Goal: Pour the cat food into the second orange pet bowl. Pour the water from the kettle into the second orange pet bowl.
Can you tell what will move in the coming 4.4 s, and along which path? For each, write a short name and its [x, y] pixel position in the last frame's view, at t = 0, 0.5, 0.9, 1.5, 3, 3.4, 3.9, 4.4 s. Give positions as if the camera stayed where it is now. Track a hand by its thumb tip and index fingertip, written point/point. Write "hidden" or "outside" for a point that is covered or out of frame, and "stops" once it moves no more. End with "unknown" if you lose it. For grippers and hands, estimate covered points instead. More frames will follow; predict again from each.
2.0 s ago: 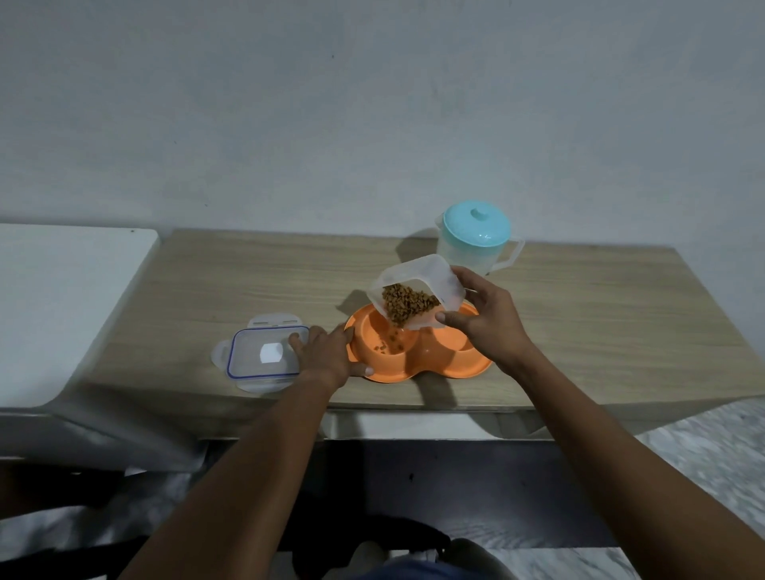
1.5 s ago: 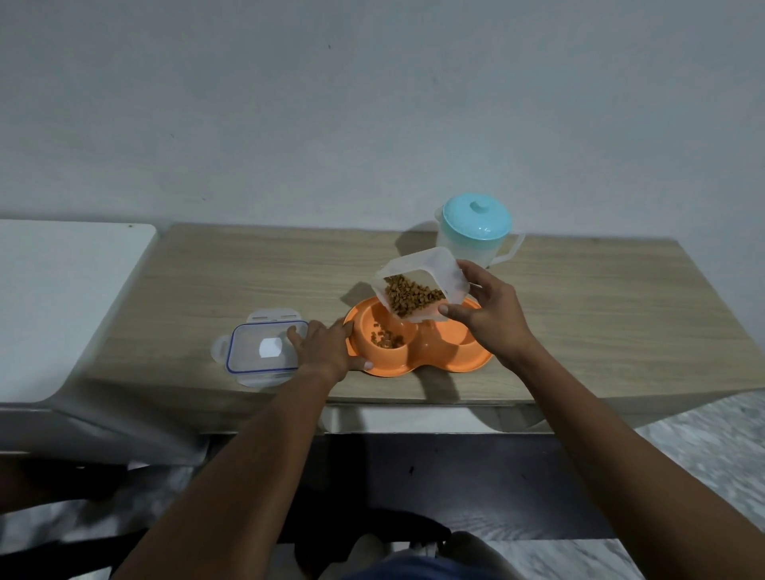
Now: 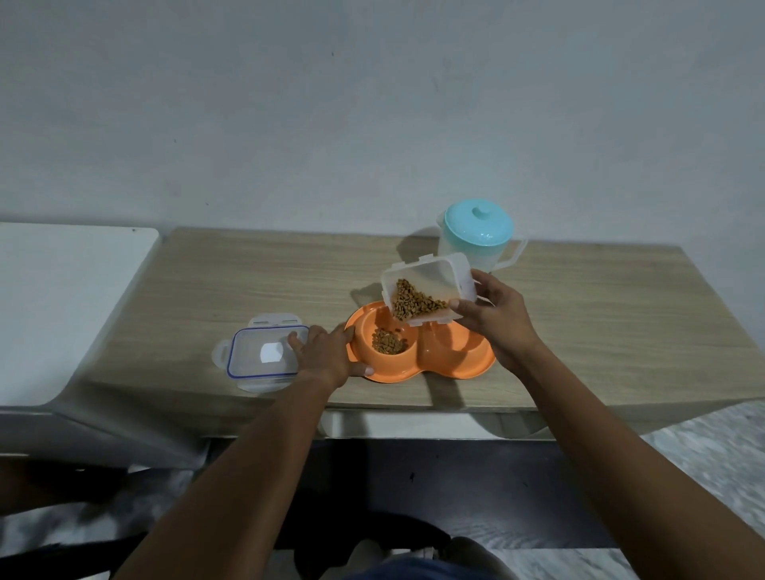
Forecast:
clear plastic food container: [428, 288] [387, 270] [374, 261] stops
water pitcher with blue lid: [477, 236] [477, 236] [477, 236] [477, 236] [490, 245] [529, 263] [542, 307] [536, 314]
left hand: [376, 369]/[359, 329] [375, 366]/[355, 321] [375, 366]/[355, 324] [375, 368]/[355, 324] [422, 359]/[378, 303] stops
right hand: [449, 306]/[461, 274] [413, 277]/[412, 275] [397, 263]/[404, 268] [420, 281]/[419, 276] [512, 227]/[515, 248] [555, 240]/[562, 264] [557, 275]/[587, 307] [539, 279]/[575, 308]

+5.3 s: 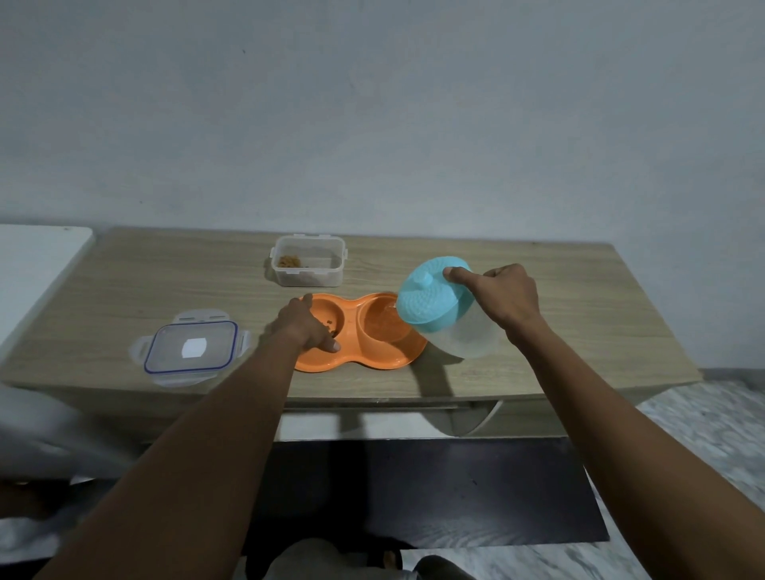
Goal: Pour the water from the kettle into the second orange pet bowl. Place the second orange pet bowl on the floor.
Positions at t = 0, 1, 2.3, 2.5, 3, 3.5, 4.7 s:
water pitcher with blue lid: [447, 305] [454, 304] [459, 298] [459, 298] [453, 285] [401, 241] [395, 246]
left hand: [338, 349]/[305, 294] [338, 350]/[306, 294] [337, 349]/[306, 293] [337, 349]/[306, 293] [337, 349]/[306, 294] [338, 349]/[305, 295] [288, 321]/[289, 308]
right hand: [448, 269]/[478, 298] [455, 264]/[491, 293] [460, 258]/[489, 290] [461, 259]/[484, 290] [469, 250]/[501, 280] [423, 220]/[432, 239] [412, 317]/[421, 320]

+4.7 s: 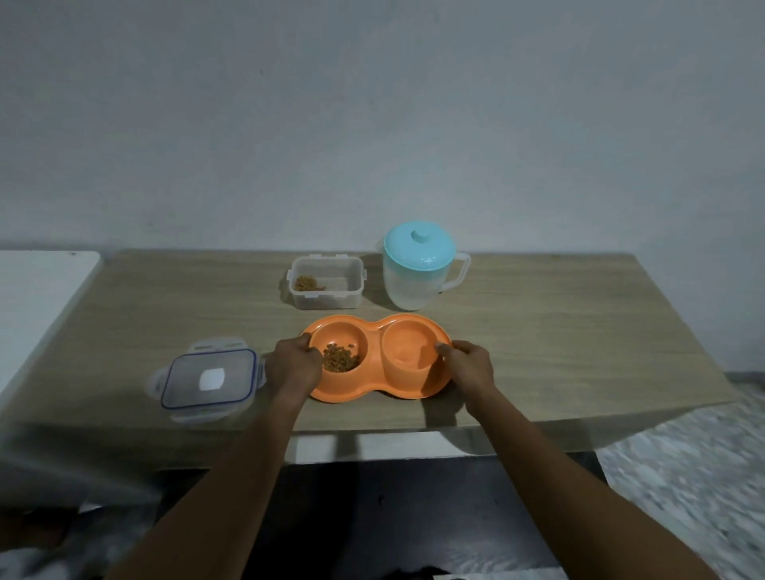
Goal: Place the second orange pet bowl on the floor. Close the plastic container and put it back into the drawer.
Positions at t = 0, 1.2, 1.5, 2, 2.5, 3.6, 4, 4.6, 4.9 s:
orange double pet bowl: [375, 356] outside outside outside [715, 397] [670, 411] [670, 411] hidden hidden
left hand: [311, 351]/[311, 335] outside outside outside [683, 400]/[673, 394] [679, 390]/[666, 378] outside outside [637, 423]/[596, 374]
right hand: [438, 341]/[446, 342] outside outside outside [741, 401]/[734, 397] [716, 395]/[709, 389] outside outside [672, 365]/[640, 339]

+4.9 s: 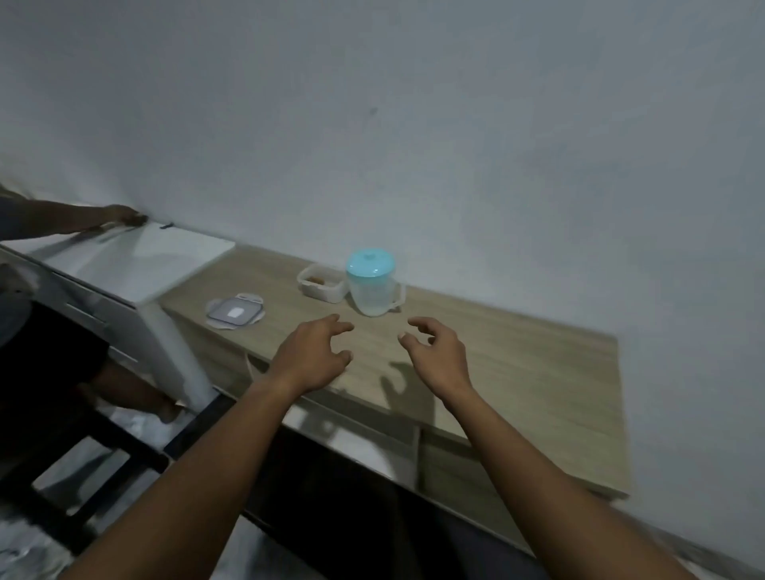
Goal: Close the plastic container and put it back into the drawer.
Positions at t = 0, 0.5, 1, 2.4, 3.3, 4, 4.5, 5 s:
clear plastic food container: [323, 283] [323, 283] [323, 283] [323, 283] [323, 283] [306, 294] stops
clear container lid with blue seal: [235, 311] [235, 311] [239, 313] [312, 274] [319, 283] [309, 287] stops
left hand: [353, 353]/[353, 322] [263, 311]/[268, 299] [207, 303]/[218, 294] [277, 263]/[283, 258] [290, 274]/[293, 267] [280, 275]/[283, 269] [281, 275]/[283, 278] [281, 272]/[281, 276]
right hand: [401, 332]/[405, 320] [294, 307]/[303, 302] [248, 306]/[262, 308] [316, 274]/[327, 265] [322, 282]/[335, 273] [311, 287]/[329, 282] [313, 289]/[327, 290] [314, 292]/[315, 290]

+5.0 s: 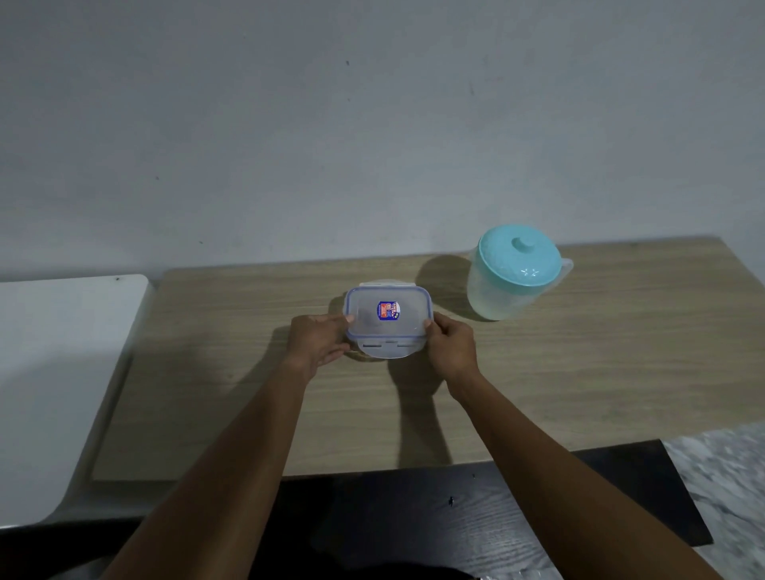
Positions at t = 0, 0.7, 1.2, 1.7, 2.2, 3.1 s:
clear plastic food container: [388, 325] [388, 325] [388, 324] [386, 325] [391, 365] outside
clear container lid with blue seal: [388, 312] [388, 313] [388, 314] [387, 314] [393, 347] [506, 568]
left hand: [355, 316]/[348, 320] [371, 358]/[359, 277] [368, 350]/[362, 278] [379, 361]/[345, 308] [379, 393]/[360, 359] outside/[449, 573]
right hand: [428, 324]/[417, 317] [413, 355]/[402, 281] [411, 354]/[400, 286] [398, 355]/[412, 310] [406, 388]/[424, 347] outside/[550, 563]

